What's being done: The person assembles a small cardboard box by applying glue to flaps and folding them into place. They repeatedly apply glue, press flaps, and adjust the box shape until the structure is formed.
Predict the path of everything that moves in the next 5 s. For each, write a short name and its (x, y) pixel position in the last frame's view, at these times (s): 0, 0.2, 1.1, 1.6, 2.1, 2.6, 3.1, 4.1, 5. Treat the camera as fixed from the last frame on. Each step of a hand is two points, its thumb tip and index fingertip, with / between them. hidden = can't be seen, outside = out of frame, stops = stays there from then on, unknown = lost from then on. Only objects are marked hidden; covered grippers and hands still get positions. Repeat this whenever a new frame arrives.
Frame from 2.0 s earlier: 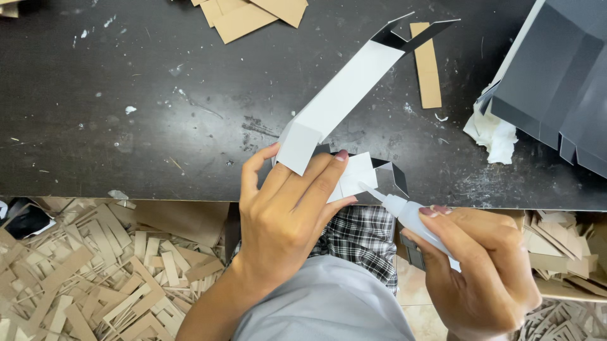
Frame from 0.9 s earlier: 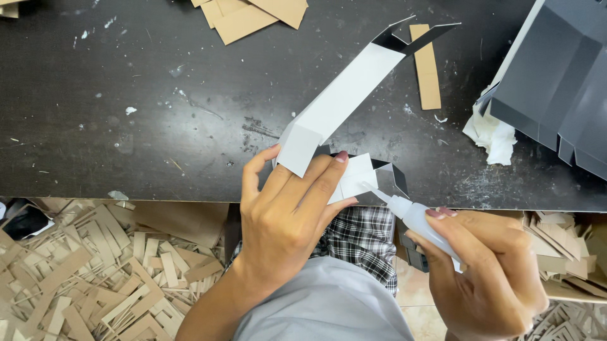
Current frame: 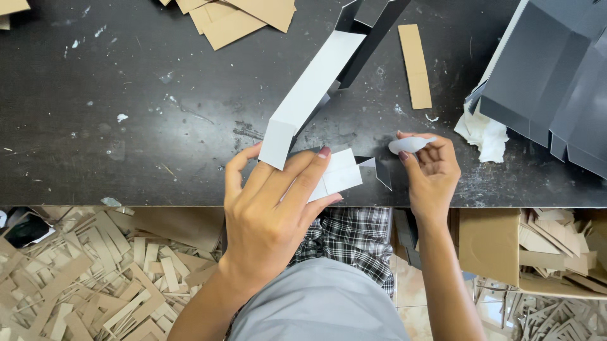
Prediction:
black and white cardboard box: (305, 114) (306, 114) (318, 121) (318, 124) (319, 125) (319, 126) (324, 125) (299, 121) (297, 141)
left hand: (346, 185)/(323, 158) (346, 185)/(322, 158) (352, 190)/(336, 159) (354, 188)/(337, 160) (355, 188)/(338, 160) (355, 186)/(338, 160) (358, 182)/(345, 163) (296, 204)/(276, 166) (176, 120)/(199, 111)
right hand: (403, 152)/(416, 140) (396, 148)/(406, 138) (399, 181)/(374, 179) (394, 189)/(371, 182) (393, 191)/(366, 183) (384, 192)/(365, 180) (381, 196)/(370, 182) (396, 198)/(407, 173) (433, 196)/(430, 194)

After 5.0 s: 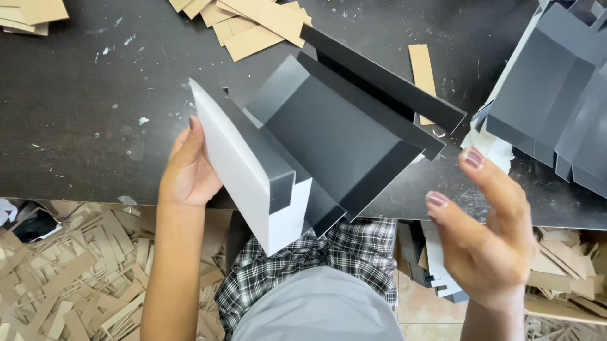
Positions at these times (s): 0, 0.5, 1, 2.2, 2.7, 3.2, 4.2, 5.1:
black and white cardboard box: (308, 147) (325, 173) (340, 168) (332, 178) (338, 181) (336, 183) (331, 177) (356, 187)
small translucent glue bottle: (411, 152) (411, 152) (411, 152) (411, 152) (411, 152) (411, 152) (411, 152) (450, 248)
left hand: (196, 121)/(217, 114) (219, 129)/(239, 109) (337, 219)/(332, 182) (294, 207)/(297, 205) (332, 234)/(307, 177) (305, 226)/(304, 194) (288, 209)/(276, 180) (313, 212)/(315, 185)
right hand: (438, 202)/(435, 200) (437, 214)/(407, 223) (422, 213)/(407, 214) (349, 230)/(374, 198) (342, 235)/(356, 199) (328, 231)/(338, 196) (418, 164)/(441, 130) (461, 252)/(477, 241)

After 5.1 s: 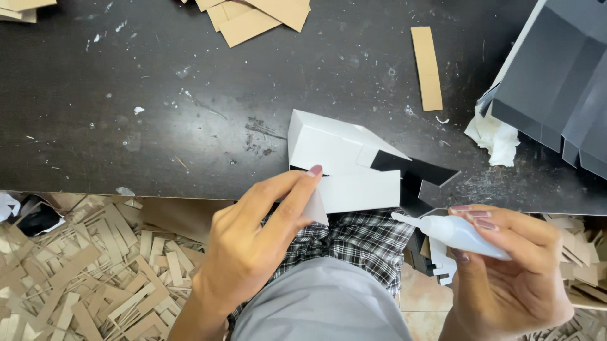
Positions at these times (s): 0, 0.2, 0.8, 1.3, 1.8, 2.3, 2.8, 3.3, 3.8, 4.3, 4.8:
black and white cardboard box: (356, 172) (345, 184) (358, 182) (359, 182) (359, 184) (360, 184) (359, 185) (359, 185) (360, 186) (362, 176) (358, 168)
small translucent glue bottle: (453, 233) (444, 237) (411, 251) (389, 243) (386, 243) (385, 241) (385, 239) (384, 243) (387, 242) (390, 245) (506, 230)
left hand: (312, 199)/(313, 170) (312, 216)/(312, 179) (322, 213)/(319, 181) (323, 218)/(320, 190) (320, 217)/(316, 192) (321, 218)/(317, 195) (322, 220)/(318, 197) (323, 223)/(316, 193) (327, 222)/(319, 193) (333, 213)/(317, 176) (334, 206)/(319, 164)
right hand: (465, 237)/(481, 226) (453, 239)/(470, 227) (406, 252)/(431, 250) (390, 240)/(393, 239) (389, 238)/(392, 240) (395, 238)/(390, 237) (392, 236)/(392, 239) (391, 243)/(392, 243) (390, 240)/(394, 242) (390, 254)/(397, 245) (484, 237)/(515, 212)

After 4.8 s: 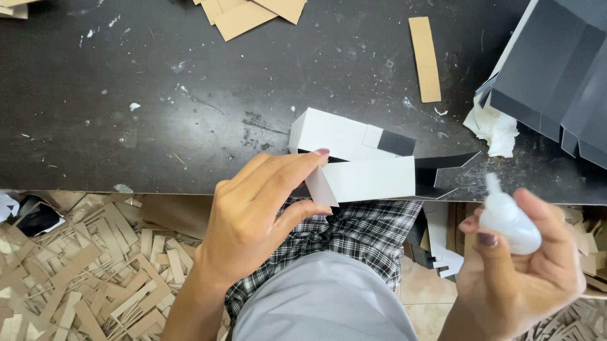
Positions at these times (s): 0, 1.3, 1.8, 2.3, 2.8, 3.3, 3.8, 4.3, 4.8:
black and white cardboard box: (358, 159) (373, 166) (360, 180) (354, 182) (354, 175) (349, 174) (351, 172) (350, 171) (352, 164)
small translucent glue bottle: (507, 220) (452, 134) stops
left hand: (336, 199)/(320, 155) (341, 201)/(326, 166) (335, 219)/(322, 183) (337, 224)/(326, 181) (334, 217)/(322, 175) (330, 217)/(317, 177) (318, 215)/(305, 181) (317, 210)/(307, 182) (312, 197)/(316, 180)
right hand: (485, 227)/(517, 202) (512, 182)/(536, 166) (382, 244)/(402, 195) (375, 223)/(390, 185) (371, 211)/(395, 201) (368, 209)/(392, 209) (368, 209)/(390, 211) (364, 208)/(387, 207) (365, 200)/(385, 200)

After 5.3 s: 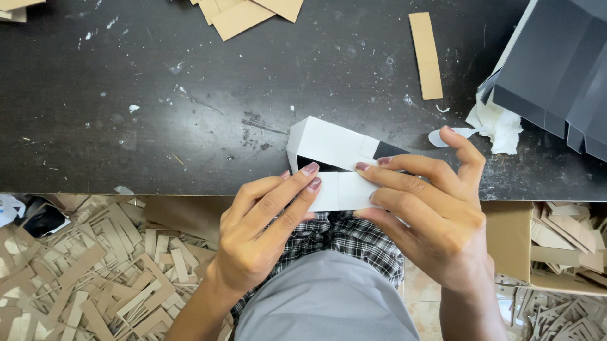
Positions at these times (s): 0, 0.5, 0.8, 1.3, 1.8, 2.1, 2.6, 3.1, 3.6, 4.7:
black and white cardboard box: (343, 167) (344, 167) (345, 167) (346, 166) (349, 170) (350, 171) (360, 169) (349, 155) (353, 155) (355, 159)
small translucent glue bottle: (446, 136) (446, 136) (446, 136) (446, 136) (446, 136) (446, 136) (446, 136) (446, 136) (452, 137) (441, 227)
left hand: (312, 193)/(314, 183) (318, 194)/(321, 186) (329, 214)/(332, 191) (297, 192)/(339, 188) (344, 208)/(346, 190) (343, 206)/(345, 189) (347, 202)/(346, 186) (334, 192)/(329, 173) (340, 195)/(337, 174) (346, 199)/(342, 180)
right hand: (356, 204)/(378, 205) (356, 207)/(376, 208) (356, 207)/(386, 213) (360, 209)/(392, 216) (369, 208)/(398, 217) (363, 210)/(395, 218) (415, 238)/(441, 205) (474, 154)/(515, 135) (444, 144)/(458, 135) (440, 233)/(450, 233)

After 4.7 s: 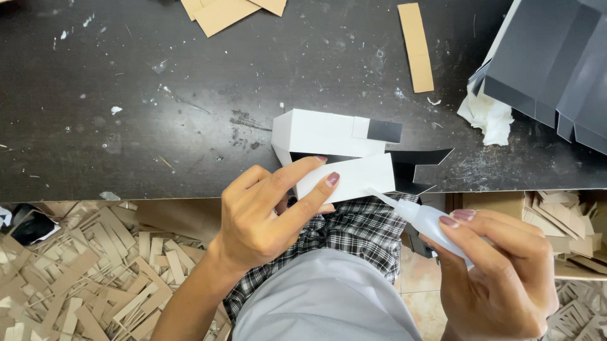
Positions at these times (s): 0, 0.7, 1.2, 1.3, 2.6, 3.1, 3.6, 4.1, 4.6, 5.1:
black and white cardboard box: (346, 155) (346, 156) (346, 155) (347, 156) (353, 153) (354, 153) (359, 149) (360, 148) (359, 150) (357, 141)
small translucent glue bottle: (434, 225) (437, 227) (435, 227) (432, 228) (451, 232) (459, 236) (468, 162) (447, 132) stops
left hand: (338, 197)/(333, 178) (338, 198)/(334, 178) (338, 199)/(334, 177) (338, 199)/(335, 177) (350, 201)/(347, 177) (345, 202)/(343, 173) (347, 188)/(346, 172) (346, 191)/(344, 171) (346, 189)/(347, 171) (347, 183)/(347, 164)
right hand: (434, 227)/(444, 227) (439, 221)/(449, 227) (439, 223)/(447, 229) (437, 221)/(441, 227) (435, 222)/(452, 229) (445, 239)/(476, 232) (452, 171)/(474, 159) (426, 132)/(439, 117) (441, 149)/(462, 119) (413, 179)/(446, 175)

